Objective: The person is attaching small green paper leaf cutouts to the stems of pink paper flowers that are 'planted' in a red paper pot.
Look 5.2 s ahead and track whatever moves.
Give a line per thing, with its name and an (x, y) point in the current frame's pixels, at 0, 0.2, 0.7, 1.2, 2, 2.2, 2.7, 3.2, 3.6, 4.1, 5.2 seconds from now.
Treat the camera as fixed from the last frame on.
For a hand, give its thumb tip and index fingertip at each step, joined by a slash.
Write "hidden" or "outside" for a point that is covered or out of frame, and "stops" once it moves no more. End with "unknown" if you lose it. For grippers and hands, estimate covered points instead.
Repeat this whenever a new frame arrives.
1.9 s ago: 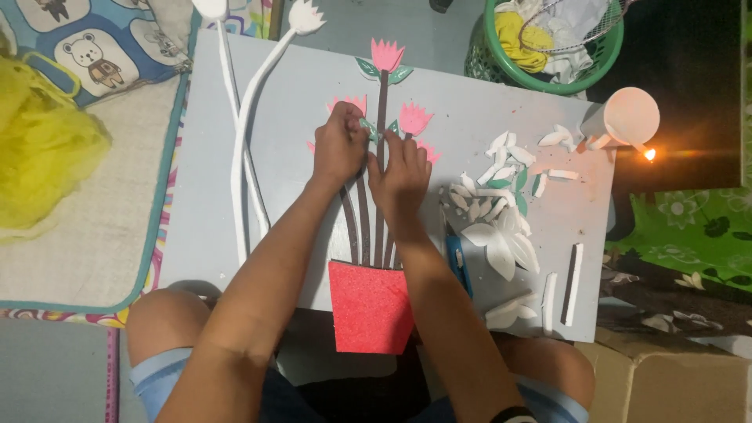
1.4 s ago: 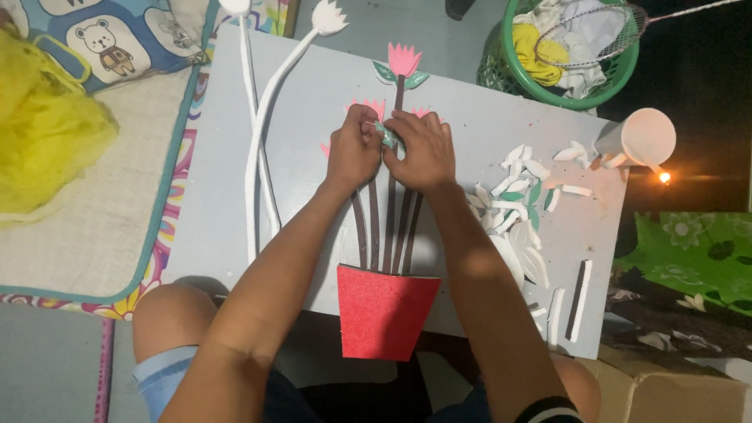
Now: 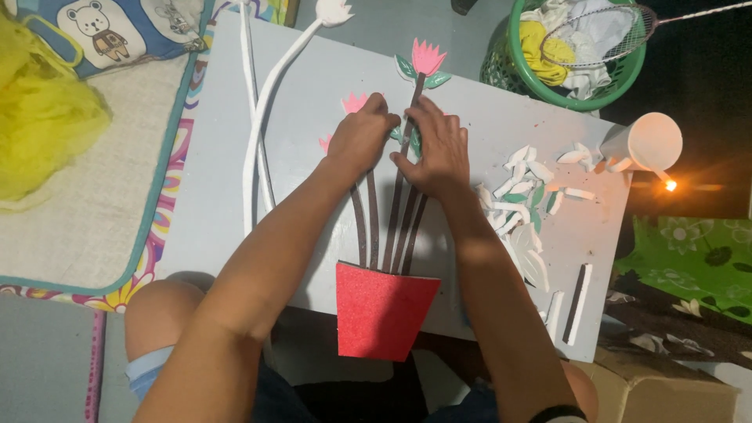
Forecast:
left hand: (382, 134)/(394, 128) (382, 130)/(397, 127) (380, 127)/(396, 126) (377, 130)/(392, 125) (382, 136)/(396, 126) (385, 135)/(396, 128) (387, 135)/(394, 122) (390, 138)/(392, 126) (382, 141)/(385, 117) (381, 161)/(381, 149) (399, 174)/(403, 158)
right hand: (395, 156)/(408, 112) (395, 155)/(417, 108) (391, 154)/(418, 112) (392, 159)/(416, 110) (391, 159)/(417, 108) (391, 151)/(417, 110) (408, 145)/(419, 111) (412, 150)/(415, 117) (415, 153)/(421, 123) (414, 148)/(424, 145) (419, 153)/(423, 124)

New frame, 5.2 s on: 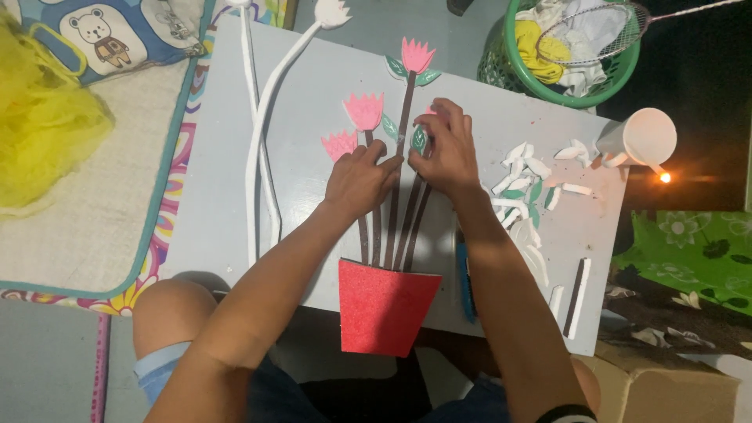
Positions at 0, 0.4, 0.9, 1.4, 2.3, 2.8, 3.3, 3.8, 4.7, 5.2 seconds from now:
green paper leaf with white veins: (419, 140) (410, 142) (408, 136) (405, 129) (420, 238) (422, 235) (427, 230) (425, 225) (419, 208) (407, 205)
translucent glue stick: hidden hidden (457, 267) (442, 239) (645, 201) (637, 204) (640, 207) (642, 203) (564, 214) (460, 225)
left hand: (394, 174)/(397, 158) (397, 164)/(397, 151) (413, 144)/(408, 129) (407, 135)/(405, 121) (420, 243)/(425, 217) (421, 238)/(426, 214) (428, 231)/(431, 208) (426, 228)/(427, 204) (419, 217)/(417, 188) (411, 209)/(406, 195)
right hand: (413, 152)/(417, 124) (439, 141)/(440, 126) (482, 275)/(484, 282) (439, 266)/(447, 269) (641, 215)/(635, 210) (632, 221)/(629, 211) (632, 222)/(632, 214) (627, 221)/(633, 217) (569, 223)/(578, 210) (468, 235)/(460, 219)

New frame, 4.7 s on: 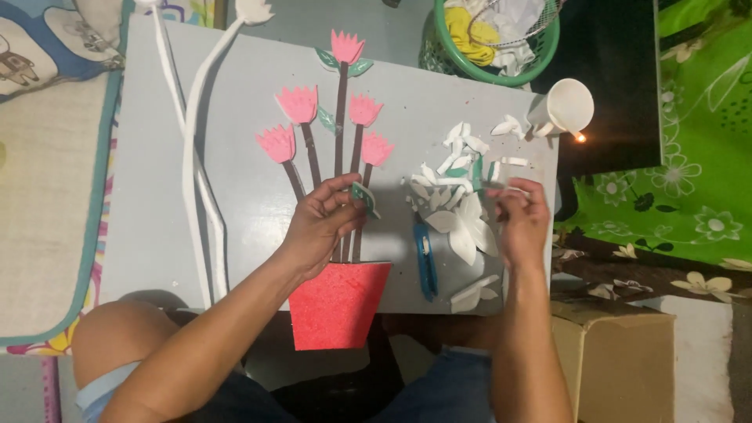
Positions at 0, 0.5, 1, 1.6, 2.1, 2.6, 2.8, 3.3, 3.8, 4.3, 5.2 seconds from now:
green paper leaf with white veins: (363, 196) (351, 195) (366, 200) (364, 186) (374, 185) (388, 189) (385, 195) (383, 186) (379, 183) (389, 190) (351, 153)
translucent glue stick: (499, 188) (405, 208) (391, 206) (384, 199) (391, 195) (496, 188) (594, 178) (597, 168) (541, 177) (401, 201) (390, 205)
left hand: (364, 205)/(359, 177) (356, 198)/(350, 185) (359, 199)/(354, 195) (360, 188)/(359, 185) (368, 186)/(368, 184) (387, 196)/(385, 183) (380, 202)/(378, 184) (370, 192)/(370, 181) (369, 189)/(373, 179) (376, 192)/(382, 185) (348, 155)/(347, 142)
right hand: (505, 195)/(511, 182) (414, 217)/(404, 202) (399, 212)/(392, 201) (396, 204)/(396, 196) (400, 203)/(403, 192) (497, 190)/(503, 181) (589, 197)/(599, 184) (591, 184)/(599, 174) (548, 189)/(549, 176) (416, 210)/(414, 198) (402, 217)/(400, 206)

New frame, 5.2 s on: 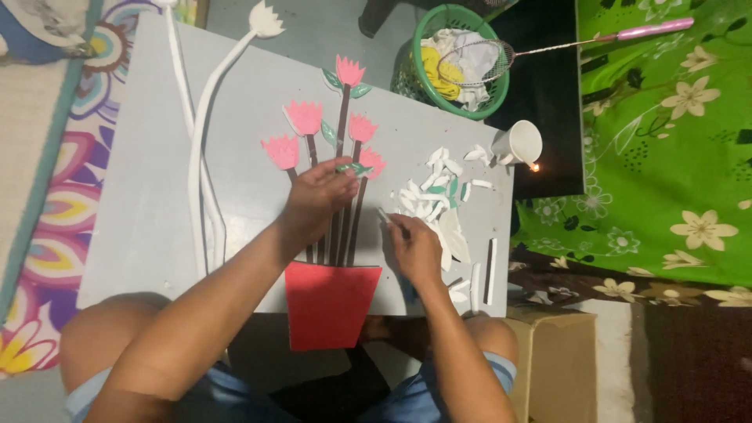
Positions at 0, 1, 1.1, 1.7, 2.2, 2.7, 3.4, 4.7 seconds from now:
green paper leaf with white veins: (354, 169) (365, 146) (365, 146) (358, 135) (356, 135) stops
translucent glue stick: (385, 217) (377, 240) stops
left hand: (354, 171)/(348, 160) (346, 133)/(331, 116) (349, 135)/(329, 116) (343, 193)/(337, 176) (341, 207)/(339, 179) (347, 205)/(340, 180) (350, 201)/(342, 177) (338, 170)/(333, 153)
right hand: (394, 229)/(390, 219) (366, 145)/(350, 124) (365, 146)/(354, 129) (351, 141)/(341, 125) (351, 141)/(343, 130) (350, 143)/(341, 132) (345, 144)/(338, 130) (346, 151)/(353, 121)

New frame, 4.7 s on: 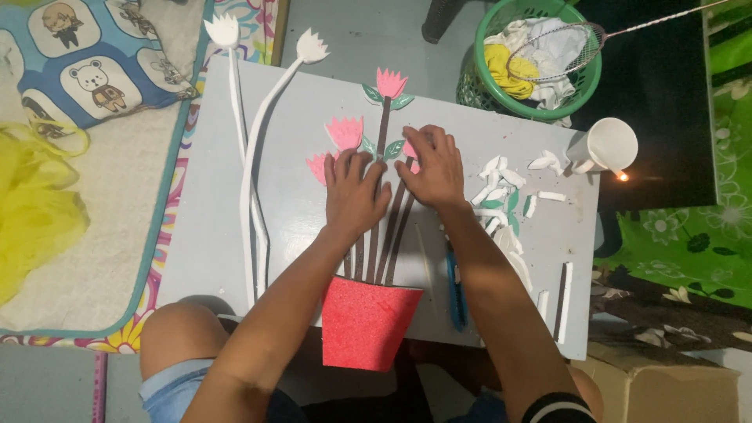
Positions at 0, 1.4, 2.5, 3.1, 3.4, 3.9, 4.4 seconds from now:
left hand: (387, 185)/(384, 167) (384, 163)/(363, 160) (385, 159)/(374, 155) (308, 208)/(311, 238) (311, 224)/(316, 250) (315, 229)/(316, 249) (313, 225)/(314, 243)
right hand: (398, 164)/(405, 132) (444, 265)/(448, 231) (457, 267)/(458, 252) (452, 261)/(452, 275) (440, 309)/(437, 304) (407, 343)/(406, 330) (404, 327)/(401, 304)

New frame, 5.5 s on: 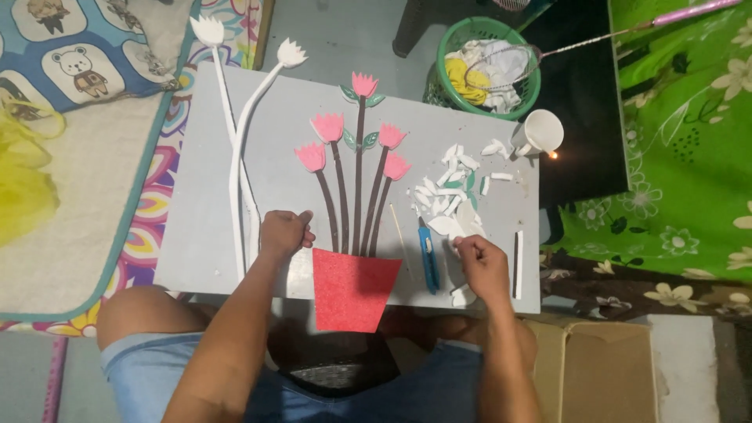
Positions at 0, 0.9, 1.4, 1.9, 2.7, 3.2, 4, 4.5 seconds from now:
pink paper flowers in red paper pot: (355, 269) (355, 269) (355, 269) (355, 269) (355, 269) (355, 269) (356, 269) (356, 252)
left hand: (305, 218)/(308, 230) (303, 220)/(306, 233) (303, 220)/(306, 234) (304, 219)/(306, 233) (303, 217)/(305, 231) (303, 215)/(305, 228) (328, 260)/(318, 247) (321, 238)/(315, 229)
right hand: (458, 241)/(455, 250) (450, 160)/(465, 142) (451, 142)/(476, 133) (447, 167)/(451, 157) (503, 176)/(495, 183) (499, 178)/(496, 177) (418, 240)/(415, 240) (427, 238)/(420, 238)

